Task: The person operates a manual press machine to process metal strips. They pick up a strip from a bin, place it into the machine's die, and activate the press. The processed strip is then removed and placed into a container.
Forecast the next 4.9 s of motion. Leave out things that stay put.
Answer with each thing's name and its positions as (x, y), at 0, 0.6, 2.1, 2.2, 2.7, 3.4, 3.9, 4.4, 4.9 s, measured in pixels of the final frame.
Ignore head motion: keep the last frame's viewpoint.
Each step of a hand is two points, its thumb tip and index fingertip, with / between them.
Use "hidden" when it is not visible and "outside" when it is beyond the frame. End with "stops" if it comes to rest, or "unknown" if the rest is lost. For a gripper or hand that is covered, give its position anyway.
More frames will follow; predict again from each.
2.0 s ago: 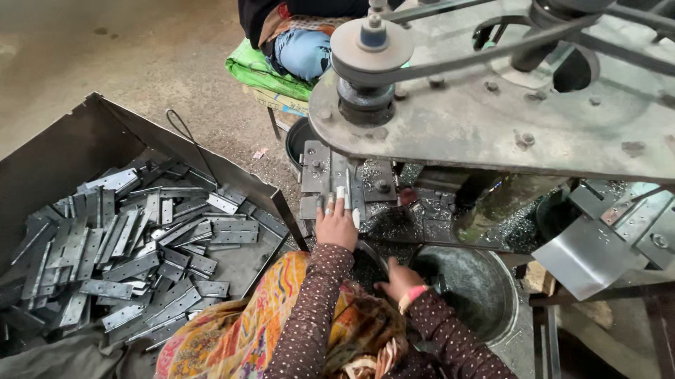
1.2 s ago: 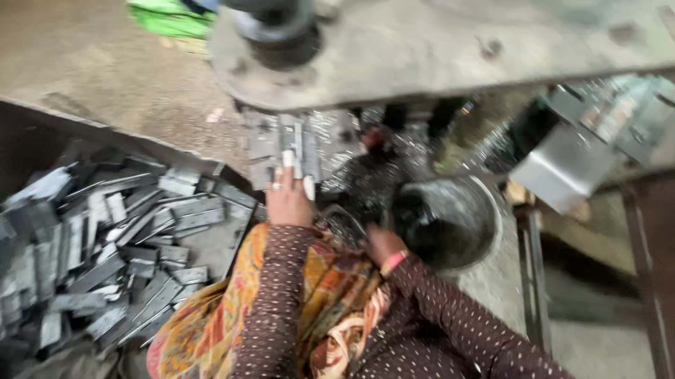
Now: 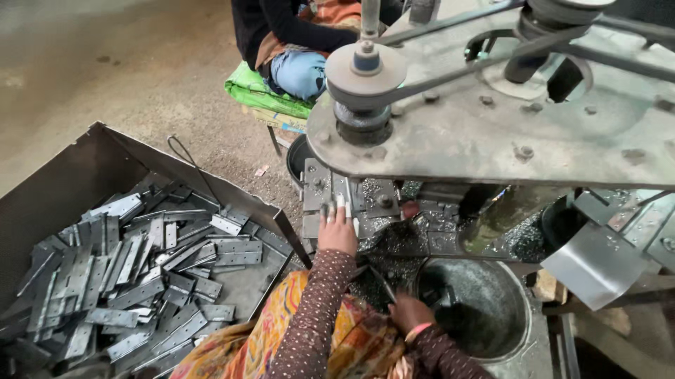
bent metal lever handle: (385, 286) (392, 289) (389, 278) (389, 281) (389, 275) (391, 280) (392, 271) (387, 274) (390, 280)
steel hinge strip: (347, 196) (347, 188) (347, 182) (347, 182) (347, 182) hidden hidden hidden hidden
steel hinge strip: hidden hidden (244, 252) (252, 247) (351, 229) (350, 214) (346, 194) (344, 185) (345, 181)
left hand: (351, 230)/(346, 222) (354, 217)/(351, 207) (235, 256)/(224, 245) (248, 246)/(234, 240) (372, 252)/(348, 237) (356, 232)/(349, 222) (354, 219)/(349, 199) (354, 214)/(348, 203) (350, 209)/(346, 201)
right hand: (389, 307)/(399, 299) (392, 307)/(403, 302) (389, 298)/(404, 288) (386, 299)/(402, 288) (393, 296)/(401, 284) (393, 297)/(404, 289) (392, 290)/(405, 283) (390, 296)/(403, 287) (392, 299)/(404, 291)

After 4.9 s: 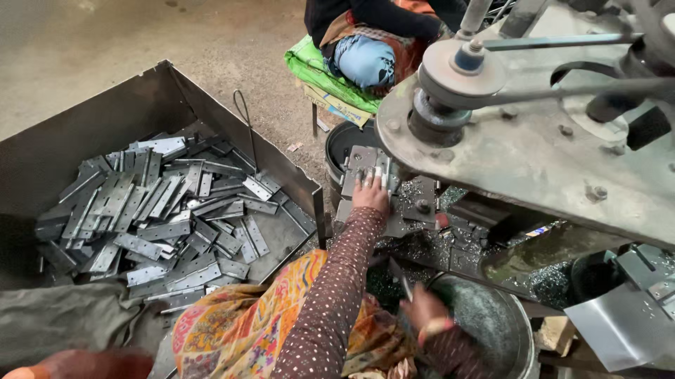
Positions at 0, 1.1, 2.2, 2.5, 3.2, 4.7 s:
bent metal lever handle: (404, 282) (404, 269) (404, 273) (400, 277) (403, 274) (418, 279)
steel hinge strip: (385, 174) (368, 212) (381, 193) (381, 186) (380, 199) (387, 176)
left hand: (384, 203)/(381, 194) (391, 223)/(388, 213) (382, 227)/(376, 210) (380, 220)/(376, 214) (379, 229)/(376, 221) (321, 213)/(317, 199)
right hand: (401, 301)/(415, 296) (400, 278)/(417, 272) (399, 294)/(414, 287) (399, 299)/(415, 292) (399, 295)/(413, 288) (411, 291)/(427, 285)

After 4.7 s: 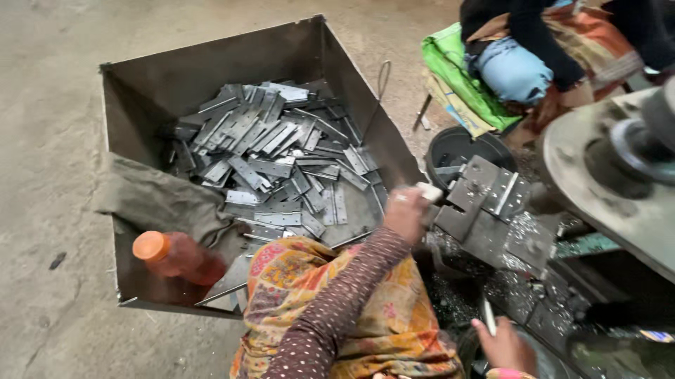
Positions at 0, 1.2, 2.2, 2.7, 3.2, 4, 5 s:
bent metal lever handle: (488, 314) (480, 307) (459, 325) (461, 319) (458, 322) (482, 305) (488, 295)
steel hinge strip: hidden (433, 201) (484, 237) (492, 214) (497, 208) (490, 214) (466, 229)
left hand: (423, 209)/(425, 193) (421, 227)/(418, 215) (478, 258)/(477, 247) (486, 244)/(481, 232) (490, 254)/(490, 230) (475, 250)/(482, 228) (444, 247)/(452, 218)
right hand: (476, 323)/(495, 325) (470, 321)/(492, 325) (450, 338)/(465, 336) (453, 333)/(466, 335) (445, 338)/(459, 335) (486, 310)/(506, 307) (490, 306)/(512, 308)

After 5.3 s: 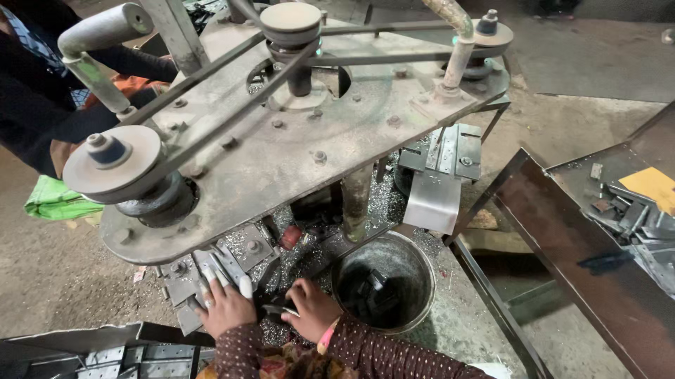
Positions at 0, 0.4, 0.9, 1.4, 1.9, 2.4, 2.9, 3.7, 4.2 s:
bent metal lever handle: (281, 310) (284, 306) (308, 297) (318, 300) (318, 295) (319, 298) (312, 293) (329, 301) (334, 282)
steel hinge strip: (219, 272) (223, 266) (236, 256) (238, 255) (231, 244) (232, 242) (227, 236) (222, 231) (236, 236)
left hand: (236, 290)/(225, 286) (237, 292)/(228, 290) (254, 281)/(249, 278) (254, 283)/(250, 281) (249, 273)/(244, 267) (249, 271)/(245, 265) (247, 270)/(242, 263) (248, 257)/(245, 256) outside
right hand: (287, 320)/(295, 299) (299, 315)/(305, 309) (323, 308)/(325, 294) (329, 319)/(336, 306) (333, 315)/(339, 303) (331, 311)/(334, 301) (327, 314)/(332, 298) (331, 315)/(337, 299) (328, 299)/(335, 280)

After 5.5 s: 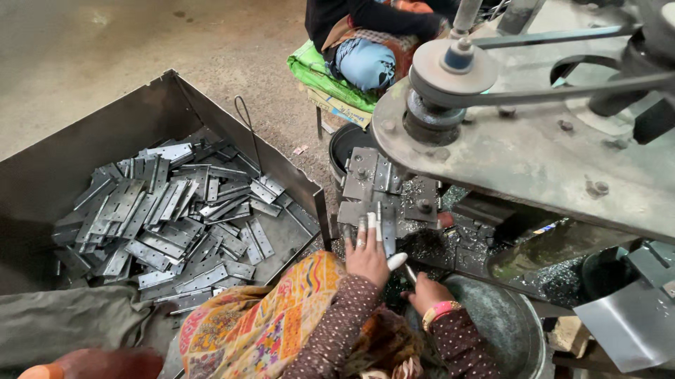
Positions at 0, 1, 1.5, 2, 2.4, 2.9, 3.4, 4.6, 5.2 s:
bent metal lever handle: (409, 272) (411, 276) (407, 288) (408, 289) (409, 278) (411, 271) (412, 273) (412, 270) (404, 286)
steel hinge strip: (381, 225) (389, 186) (387, 177) (389, 176) (386, 174) (387, 195) (376, 206) (384, 186) (382, 175)
left hand: (393, 248)/(376, 227) (392, 213)/(385, 205) (393, 217)/(385, 210) (395, 210)/(386, 194) (388, 202)/(382, 193) (388, 238)/(386, 227) (391, 215)/(388, 210) (385, 218)/(381, 205) (389, 209)/(384, 198)
right hand: (407, 294)/(421, 284) (408, 299)/(422, 291) (406, 303)/(418, 299) (403, 307)/(418, 297) (406, 298)/(422, 293) (415, 264)/(433, 256) (426, 258)/(445, 252) (407, 293)/(422, 283) (401, 301)/(413, 293)

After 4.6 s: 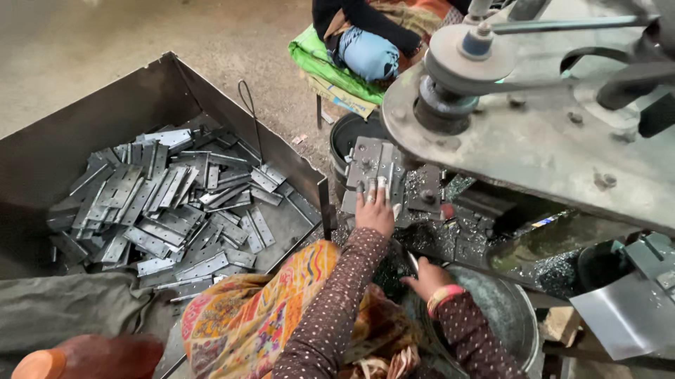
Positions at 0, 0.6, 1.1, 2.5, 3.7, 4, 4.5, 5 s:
bent metal lever handle: (412, 261) (405, 277) (407, 276) (407, 281) (425, 268) (419, 264) (418, 262) (413, 286)
steel hinge strip: (389, 177) (387, 166) (391, 162) (392, 159) (399, 164) (399, 164) (399, 164) hidden
steel hinge strip: hidden hidden hidden hidden (236, 248) (353, 193) (397, 213) (395, 195)
left hand: (389, 209)/(385, 196) (393, 201)/(388, 189) (393, 197)/(389, 187) (392, 187)/(388, 184) (243, 243)/(241, 240) (348, 225)/(360, 219) (401, 239)/(388, 227) (394, 219)/(390, 209)
right hand: (407, 284)/(422, 274) (401, 291)/(413, 284) (405, 289)/(421, 281) (405, 295)/(419, 291) (416, 284)/(435, 279) (412, 281)/(431, 278) (409, 280)/(429, 271) (406, 298)/(419, 301)

